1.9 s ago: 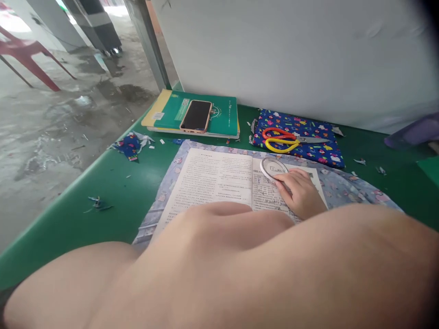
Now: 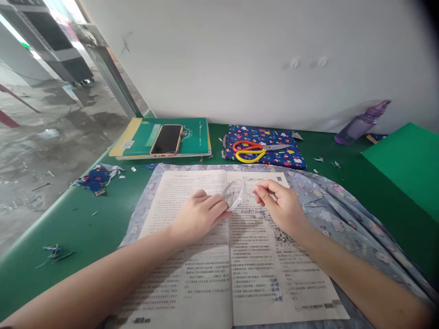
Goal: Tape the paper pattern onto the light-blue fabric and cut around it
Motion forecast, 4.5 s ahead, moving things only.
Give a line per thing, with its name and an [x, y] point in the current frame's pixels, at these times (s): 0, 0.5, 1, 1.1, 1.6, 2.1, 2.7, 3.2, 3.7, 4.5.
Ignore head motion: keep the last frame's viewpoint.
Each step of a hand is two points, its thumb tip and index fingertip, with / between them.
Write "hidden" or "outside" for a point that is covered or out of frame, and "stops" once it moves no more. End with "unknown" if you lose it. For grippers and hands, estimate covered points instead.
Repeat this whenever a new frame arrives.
white tape roll: [233, 195] [227, 191] [232, 190] [232, 193] [231, 203] [215, 188] [231, 201] [230, 199] [228, 198] [235, 196]
left hand: [230, 211]/[220, 212] [228, 209]/[219, 212] [217, 202]/[221, 204] [218, 202]/[223, 203] [224, 219]/[241, 212] [227, 204]/[220, 211] [229, 217]/[233, 215] [234, 217]/[232, 218] [232, 211]/[232, 211] [231, 215]/[233, 211]
right hand: [259, 187]/[258, 197] [285, 166]/[302, 146] [251, 192]/[243, 194] [245, 201]/[240, 204] [245, 216]/[239, 219] [241, 219]/[235, 207] [239, 217]/[239, 209] [246, 215]/[240, 212] [244, 215]/[237, 208] [238, 215]/[232, 212]

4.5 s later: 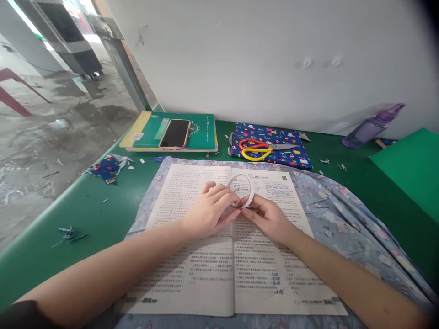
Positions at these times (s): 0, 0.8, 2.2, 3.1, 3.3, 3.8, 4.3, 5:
white tape roll: [241, 191] [226, 188] [226, 195] [226, 199] [226, 200] [226, 201] [214, 180] [222, 149]
left hand: [237, 209]/[238, 205] [234, 203]/[230, 205] [237, 207]/[230, 209] [234, 209]/[229, 216] [234, 210]/[231, 216] [231, 212]/[230, 216] [221, 190]/[220, 195] [215, 151]/[224, 137]
right hand: [243, 209]/[237, 207] [248, 205]/[245, 196] [240, 213]/[240, 212] [243, 212]/[245, 221] [244, 214]/[245, 223] [245, 217]/[240, 221] [246, 220]/[240, 226] [246, 211]/[242, 213]

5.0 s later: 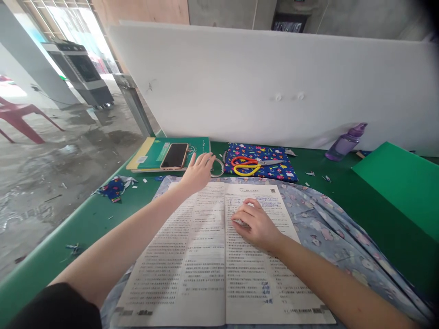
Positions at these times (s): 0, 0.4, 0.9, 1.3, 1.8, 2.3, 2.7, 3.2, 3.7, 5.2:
small strip of tape: hidden hidden hidden [233, 210] [232, 213] [239, 209] [231, 211] [235, 207] [198, 180] hidden
left hand: [209, 169]/[216, 157] [210, 186]/[212, 177] [217, 180]/[214, 166] [225, 207]/[231, 199] [228, 212]/[227, 213] [225, 213]/[226, 216] [227, 213]/[230, 210] [201, 200]/[204, 193] [192, 192]/[196, 186] [175, 179]/[175, 178]
right hand: [236, 221]/[232, 223] [236, 219]/[232, 220] [233, 225]/[230, 223] [236, 217]/[235, 213] [236, 218]/[230, 213] [237, 214]/[234, 207] [237, 214]/[237, 217] [236, 209]/[235, 212] [200, 182]/[202, 185] [198, 197]/[197, 199]

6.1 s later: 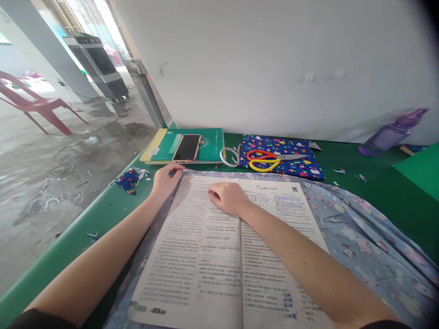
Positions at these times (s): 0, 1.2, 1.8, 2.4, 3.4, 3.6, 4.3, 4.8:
left hand: [180, 171]/[185, 170] [182, 176]/[192, 174] [184, 179]/[195, 178] [187, 179]/[191, 178] [180, 173]/[190, 170] [183, 175]/[193, 175] stops
right hand: [212, 194]/[211, 197] [211, 195]/[210, 199] [215, 189]/[212, 191] [229, 206]/[228, 210] [230, 212]/[227, 214] stops

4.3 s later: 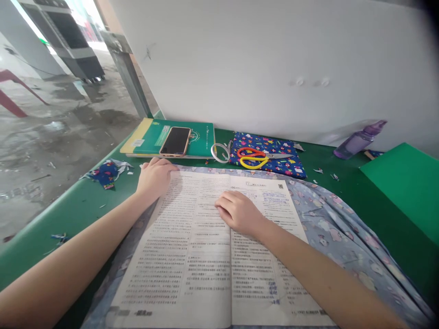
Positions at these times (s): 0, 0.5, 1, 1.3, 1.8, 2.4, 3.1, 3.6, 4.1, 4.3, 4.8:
left hand: [169, 170]/[178, 171] [170, 170]/[180, 169] [175, 174]/[182, 174] [176, 171]/[184, 172] [171, 174]/[182, 169] [172, 169]/[173, 162] [175, 167]/[175, 168] [173, 171]/[172, 172] [170, 167]/[168, 158] [159, 163]/[155, 160] [166, 166]/[164, 165]

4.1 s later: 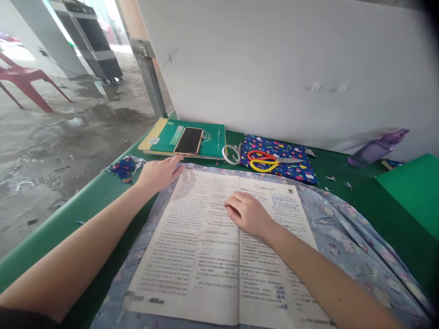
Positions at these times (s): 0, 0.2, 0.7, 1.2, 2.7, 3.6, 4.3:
left hand: [184, 165]/[181, 157] [174, 161]/[169, 158] [180, 164]/[178, 163] [182, 168]/[184, 164] [192, 168]/[191, 165] [187, 165]/[186, 161] [187, 164]/[186, 159]
right hand: [230, 207]/[226, 211] [230, 207]/[226, 211] [230, 207]/[226, 211] [229, 207]/[226, 211] [229, 207]/[226, 210] [222, 203]/[219, 204] [209, 165]/[206, 166]

